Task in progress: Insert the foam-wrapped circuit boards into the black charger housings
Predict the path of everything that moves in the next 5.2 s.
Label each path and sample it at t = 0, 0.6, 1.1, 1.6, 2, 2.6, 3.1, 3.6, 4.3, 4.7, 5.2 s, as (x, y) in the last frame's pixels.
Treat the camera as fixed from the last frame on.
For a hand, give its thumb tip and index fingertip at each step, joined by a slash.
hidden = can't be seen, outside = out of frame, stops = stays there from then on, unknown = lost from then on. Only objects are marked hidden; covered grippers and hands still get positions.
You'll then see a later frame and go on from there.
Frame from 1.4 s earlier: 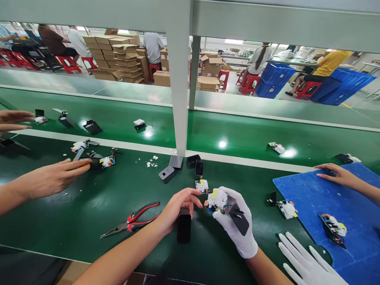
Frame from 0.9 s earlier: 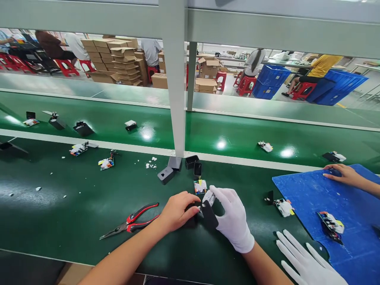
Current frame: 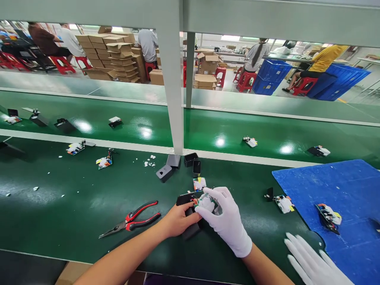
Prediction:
foam-wrapped circuit board with black plug cover: (206, 203) (205, 204) (205, 202) (179, 176) (174, 171) (197, 197) (197, 187) (209, 192) (210, 194) (210, 200) (207, 203)
black charger housing: (191, 228) (193, 228) (193, 225) (177, 203) (174, 196) (187, 220) (190, 211) (187, 206) (189, 198) (187, 198) (185, 199)
left hand: (204, 212)/(207, 210) (204, 211)/(207, 212) (203, 209)/(207, 208) (179, 181)/(183, 186) (174, 175)/(179, 182) (194, 202)/(200, 200) (198, 195)/(199, 195) (192, 191)/(191, 183) (193, 200)/(193, 182) (192, 201)/(187, 178) (191, 203)/(184, 180)
right hand: (200, 202)/(201, 189) (216, 189)/(206, 187) (219, 182)/(220, 187) (230, 184)/(226, 186) (222, 224)/(222, 232) (157, 162)/(154, 165) (196, 193)/(197, 174) (216, 185)/(204, 179) (217, 196)/(213, 181) (216, 206)/(213, 187) (214, 212)/(214, 188)

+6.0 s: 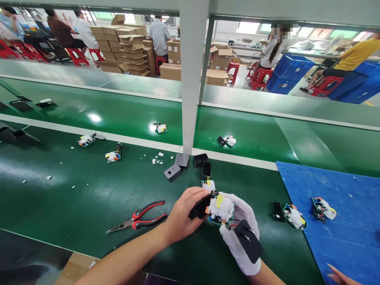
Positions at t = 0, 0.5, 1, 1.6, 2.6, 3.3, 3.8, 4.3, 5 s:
foam-wrapped circuit board with black plug cover: (221, 209) (213, 212) (214, 234) (218, 217) (216, 225) (214, 225) (214, 228) (214, 232) (210, 224)
black charger housing: (201, 207) (197, 214) (200, 235) (200, 216) (199, 220) (199, 220) (199, 222) (199, 224) (198, 221)
left hand: (203, 210)/(211, 192) (209, 222)/(210, 207) (205, 252)/(216, 228) (213, 237)/(212, 201) (214, 246)/(213, 206) (214, 244)/(213, 206) (213, 247)/(214, 208) (214, 251)/(214, 209) (208, 233)/(211, 206)
right hand: (220, 221)/(230, 197) (209, 217)/(215, 200) (222, 270)/(207, 218) (209, 227)/(216, 200) (207, 244)/(220, 208) (206, 246)/(217, 208) (209, 250)/(218, 210) (209, 255)/(218, 212) (202, 237)/(214, 208)

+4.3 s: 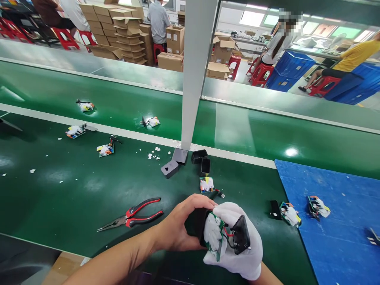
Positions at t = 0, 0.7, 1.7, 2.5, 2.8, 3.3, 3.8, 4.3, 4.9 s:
foam-wrapped circuit board with black plug cover: (214, 234) (209, 225) (202, 202) (202, 198) (202, 197) (204, 196) (206, 204) hidden hidden
black charger housing: (197, 224) (195, 220) (194, 201) (199, 197) (200, 196) (200, 195) (198, 202) (198, 205) (200, 205)
left hand: (212, 251)/(213, 209) (206, 232)/(211, 206) (204, 206)/(205, 188) (203, 202)/(200, 192) (204, 202)/(203, 189) (202, 196)/(200, 183) (211, 225)/(205, 187) (208, 222)/(204, 192) (209, 224)/(205, 188)
right hand: (208, 258)/(218, 213) (199, 237)/(215, 209) (194, 210)/(197, 184) (195, 207)/(197, 183) (198, 204)/(198, 181) (199, 201)/(198, 181) (211, 193)/(207, 193) (215, 205)/(202, 202) (212, 203)/(199, 197)

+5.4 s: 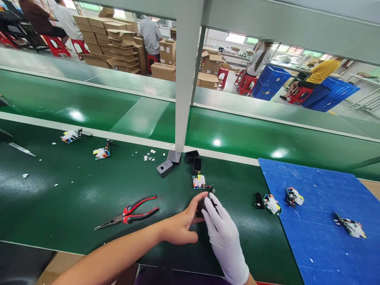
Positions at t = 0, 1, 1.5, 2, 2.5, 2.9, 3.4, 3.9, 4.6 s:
foam-wrapped circuit board with black plug cover: hidden hidden hidden hidden hidden hidden hidden (207, 211) (216, 139)
black charger housing: (205, 206) (214, 221) (200, 218) (197, 214) (199, 210) (202, 200) (207, 205) (202, 207) (212, 139)
left hand: (195, 241)/(210, 193) (204, 227)/(207, 193) (211, 239)/(209, 200) (213, 244)/(210, 204) (208, 228)/(207, 199) (202, 222)/(206, 191) (200, 217)/(200, 189) (199, 224)/(198, 178) (186, 197)/(194, 202)
right hand: (212, 212)/(206, 195) (220, 201)/(214, 191) (206, 206)/(201, 200) (198, 214)/(194, 206) (204, 211)/(200, 198) (205, 215)/(212, 186) (196, 219)/(202, 213) (201, 214)/(199, 188) (214, 146)/(220, 135)

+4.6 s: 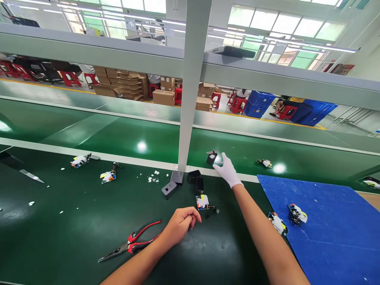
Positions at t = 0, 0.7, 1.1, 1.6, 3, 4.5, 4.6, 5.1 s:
foam-wrapped circuit board with black plug cover: (216, 159) (205, 157) (205, 157) hidden hidden hidden hidden hidden
black charger housing: (212, 159) (162, 150) stops
foam-wrapped circuit board with yellow tape: (202, 202) (204, 210) (203, 215) (204, 219) (234, 207) (215, 214) (217, 215) (212, 212)
black charger housing: (199, 185) (199, 185) (199, 185) (199, 185) (205, 213) (206, 236) (207, 238) (207, 232)
left hand: (192, 219)/(200, 224) (199, 208)/(196, 201) (200, 212)/(204, 202) (201, 211)/(202, 201) (208, 223)/(205, 203) (210, 264)/(211, 226) (213, 270)/(212, 229) (214, 256)/(210, 223)
right hand: (214, 165)/(219, 154) (202, 220)/(204, 204) (204, 239)/(208, 195) (204, 228)/(196, 205) (240, 202)/(220, 194) (219, 209)/(218, 211) (220, 207)/(218, 211) (215, 210)/(205, 204)

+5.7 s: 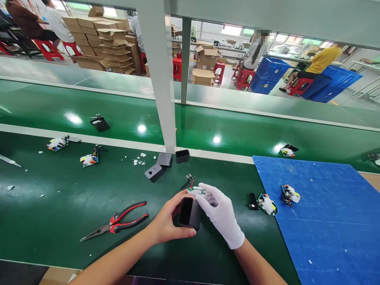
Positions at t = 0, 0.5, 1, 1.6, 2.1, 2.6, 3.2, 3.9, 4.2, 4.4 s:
foam-wrapped circuit board with yellow tape: (197, 192) (197, 198) (194, 198) (195, 210) (195, 210) (193, 207) (195, 208) (193, 199) (191, 197) (190, 196)
black charger housing: (189, 214) (189, 216) (187, 209) (180, 217) (180, 215) (179, 212) (184, 214) (185, 214) (185, 217) (189, 222)
left hand: (194, 232)/(195, 200) (196, 239)/(196, 205) (196, 233)/(196, 200) (178, 240)/(190, 210) unknown
right hand: (198, 195)/(198, 185) (210, 186)/(208, 186) (149, 160)/(147, 167) (194, 202)/(188, 204) (193, 199)/(196, 207) (192, 195)/(192, 202) (193, 195)/(196, 203) (196, 189)/(190, 192) (193, 197)/(190, 190) (198, 208)/(192, 180)

